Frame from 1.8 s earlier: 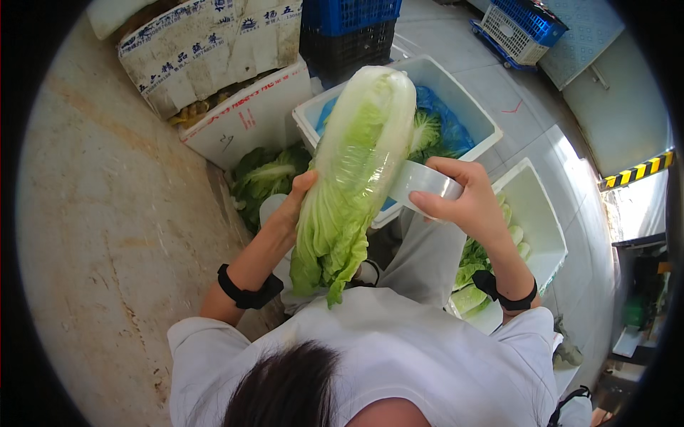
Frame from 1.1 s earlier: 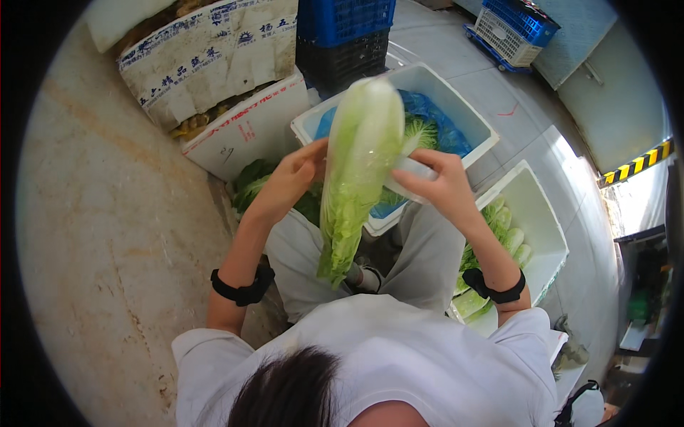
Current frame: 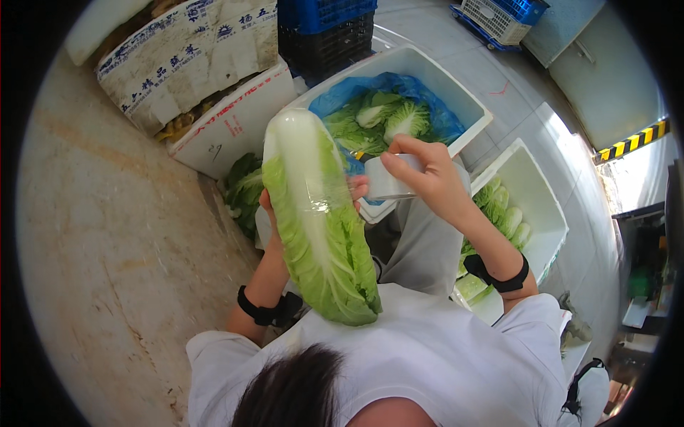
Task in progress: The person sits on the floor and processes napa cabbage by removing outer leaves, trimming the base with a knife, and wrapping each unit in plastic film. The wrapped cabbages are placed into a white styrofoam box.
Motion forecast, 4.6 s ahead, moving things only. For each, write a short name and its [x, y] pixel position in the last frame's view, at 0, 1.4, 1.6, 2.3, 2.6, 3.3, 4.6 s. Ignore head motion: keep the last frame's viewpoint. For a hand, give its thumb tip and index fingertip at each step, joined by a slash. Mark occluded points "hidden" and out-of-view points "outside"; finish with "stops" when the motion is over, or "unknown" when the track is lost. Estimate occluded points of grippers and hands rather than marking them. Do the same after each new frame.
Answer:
film-wrapped napa cabbage: [318, 213] [350, 200] [365, 207] [537, 199] [509, 279] [483, 298] [495, 292]
roll of clear plastic film: [391, 177] hidden hidden hidden hidden hidden [372, 185]
left hand: [250, 183]/[342, 166] [300, 160]/[336, 146] [334, 136]/[372, 146] [485, 140]/[478, 161] [459, 136]/[456, 149] [493, 224]/[493, 231] [409, 169]/[421, 141]
right hand: [385, 160]/[396, 167] [358, 141]/[361, 157] [441, 129]/[430, 98] [534, 206]/[543, 196] [500, 277]/[508, 281] [473, 294]/[479, 302] [492, 196]/[493, 207]

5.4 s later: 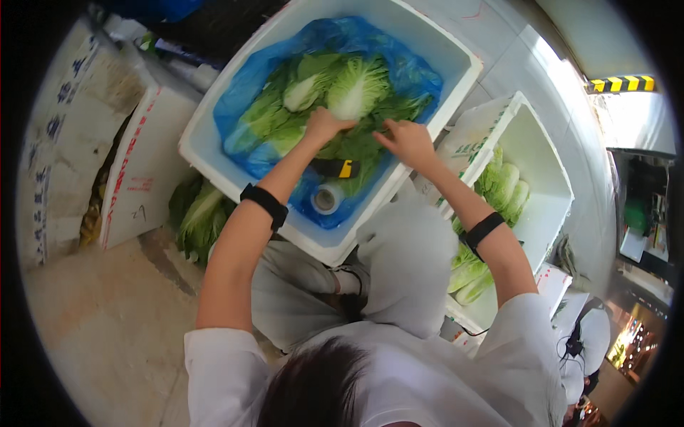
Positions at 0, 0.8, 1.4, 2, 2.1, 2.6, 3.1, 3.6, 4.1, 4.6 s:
large leafy napa cabbage: [356, 88] [354, 87] [348, 70] [190, 129] [181, 187] [249, 332] [221, 254] [250, 254] [247, 304] [315, 239]
left hand: [355, 127]/[322, 115] [354, 121]/[321, 111] [341, 67]/[311, 76] [90, 145]/[87, 98] [76, 205]/[75, 124] [168, 424]/[46, 247] [193, 303]/[137, 169] [245, 286]/[161, 183] [241, 316]/[161, 229] [183, 269]/[183, 208]
right hand: [376, 136]/[387, 130] [377, 134]/[386, 135] [378, 132]/[386, 133] [422, 72]/[405, 74] [429, 50]/[395, 53] [318, 194]/[228, 200] [228, 279]/[237, 118] [251, 262]/[278, 112] [263, 329]/[247, 159] [413, 133]/[307, 131]

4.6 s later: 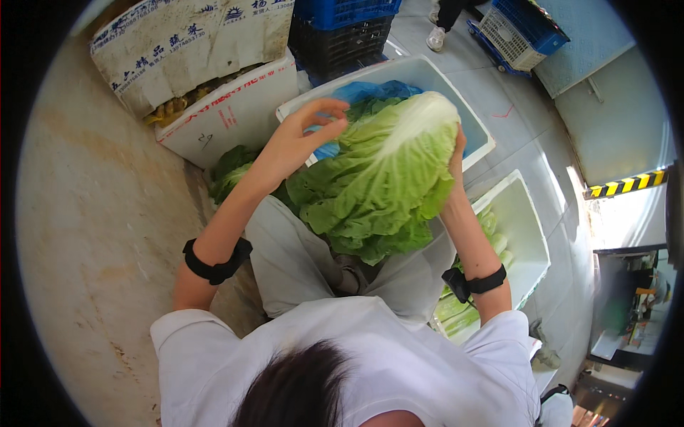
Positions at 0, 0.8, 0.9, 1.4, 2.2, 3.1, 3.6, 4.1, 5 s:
large leafy napa cabbage: [387, 176] [393, 165] [389, 164] [377, 179] [384, 153] [418, 160] [402, 168] [345, 201] [382, 174]
pale cabbage leaf with wide white rib: hidden hidden hidden [352, 198] [276, 168] [238, 183] stops
dark green cabbage leaf with holes: hidden hidden hidden hidden hidden hidden hidden [353, 233] [387, 191]
left hand: [344, 125]/[347, 109] [342, 151]/[332, 155] [337, 142]/[327, 149] [348, 167]/[356, 156] [319, 133]/[319, 118] [228, 124]/[215, 103] [358, 179]/[340, 112] [313, 143]/[341, 146] [327, 217]/[346, 166]
right hand: [459, 123]/[411, 117] [451, 141]/[418, 122] [442, 150]/[420, 119] [410, 169]/[414, 123] [365, 172]/[395, 108] [445, 152]/[440, 103] [450, 134]/[418, 95] [409, 98]/[378, 113] [420, 113]/[369, 116]

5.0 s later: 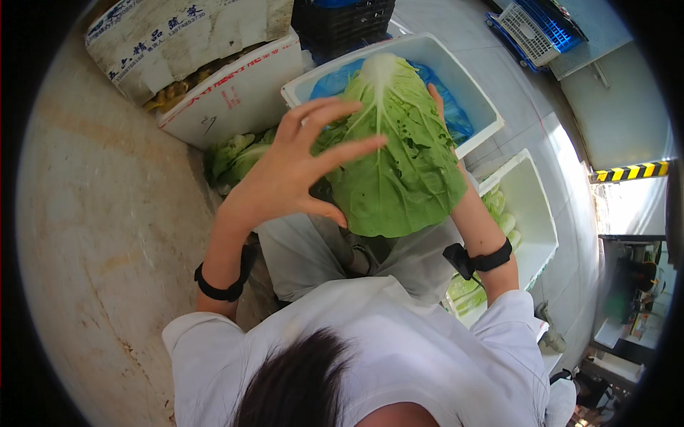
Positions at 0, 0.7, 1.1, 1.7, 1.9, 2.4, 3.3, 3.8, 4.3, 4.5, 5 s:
large leafy napa cabbage: [395, 147] [393, 151] [399, 160] [385, 159] [390, 162] [389, 160] [403, 167] [388, 173] [377, 169] [382, 177] [366, 174]
dark green cabbage leaf with holes: [401, 165] [389, 32] [397, 26] [392, 137] [392, 129] [387, 95] [219, 129] hidden hidden hidden hidden
left hand: [343, 191]/[362, 136] [319, 4]/[311, 3] [359, 7]/outside [337, 129]/[360, 103] [331, 110]/[348, 92] [319, 71]/[355, 46] [222, 113]/[208, 64] [331, 130]/[353, 85] [306, 90]/[319, 79] [312, 88]/[322, 85] [269, 89]/[272, 92]
right hand: [433, 86]/[381, 89] [419, 89]/[368, 91] [432, 91]/[367, 86] [422, 93]/[359, 100] [425, 94]/[358, 97] [424, 90]/[354, 93] [439, 116]/[380, 119] [427, 125]/[366, 135] [414, 127]/[353, 137] [420, 135]/[365, 145] [397, 148]/[367, 128]

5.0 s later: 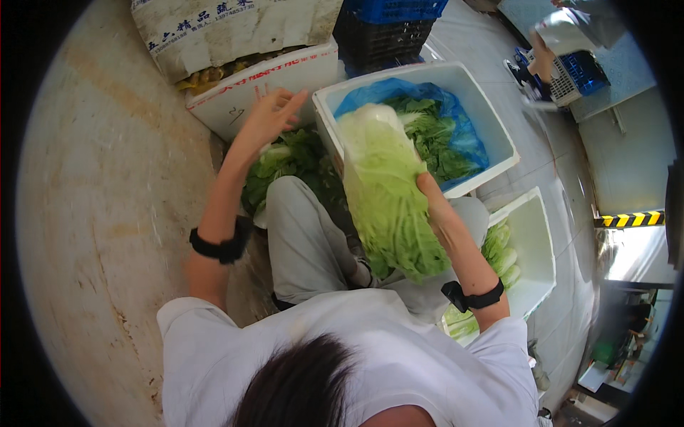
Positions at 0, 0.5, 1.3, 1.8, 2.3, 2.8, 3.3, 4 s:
large leafy napa cabbage: [389, 190] [387, 192] [408, 169] [420, 176] [418, 164] [398, 188] [404, 197] [390, 180]
left hand: [310, 93]/[309, 96] [376, 149]/[382, 134] [387, 184]/[373, 114] [407, 212]/[403, 133] [398, 218]/[401, 141] [397, 188]/[391, 128] [397, 178]/[419, 139] [381, 200]/[367, 145]
right hand: [423, 169]/[394, 147] [412, 146]/[388, 143] [444, 159]/[417, 131] [469, 172]/[417, 139] [458, 161]/[422, 123] [437, 145]/[410, 131] [447, 153]/[406, 136] [452, 134]/[414, 129]

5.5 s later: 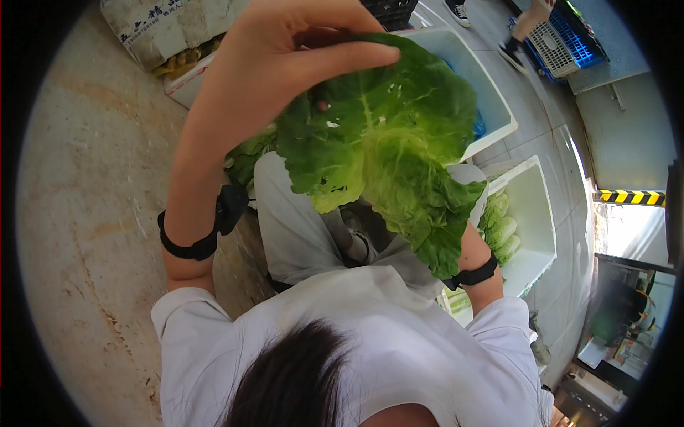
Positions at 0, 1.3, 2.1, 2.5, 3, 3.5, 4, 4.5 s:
large leafy napa cabbage: [419, 203] [395, 158] [398, 153] [385, 122] [378, 133] [359, 134] [357, 141] [322, 145]
broad green cabbage leaf: [369, 112] hidden [249, 138] stops
left hand: [374, 58]/[363, 53] [374, 199]/[391, 172] [385, 164]/[376, 109] [390, 158]/[345, 74] [335, 94]/[344, 72] [343, 97]/[350, 75] [355, 115]/[346, 86] [281, 120]/[306, 107]
right hand: [435, 139]/[389, 138] [416, 101]/[372, 102] [451, 90]/[402, 79] [401, 113]/[426, 62] [398, 140]/[418, 70] [390, 131]/[408, 78] [380, 114]/[384, 104] [367, 88]/[368, 69]

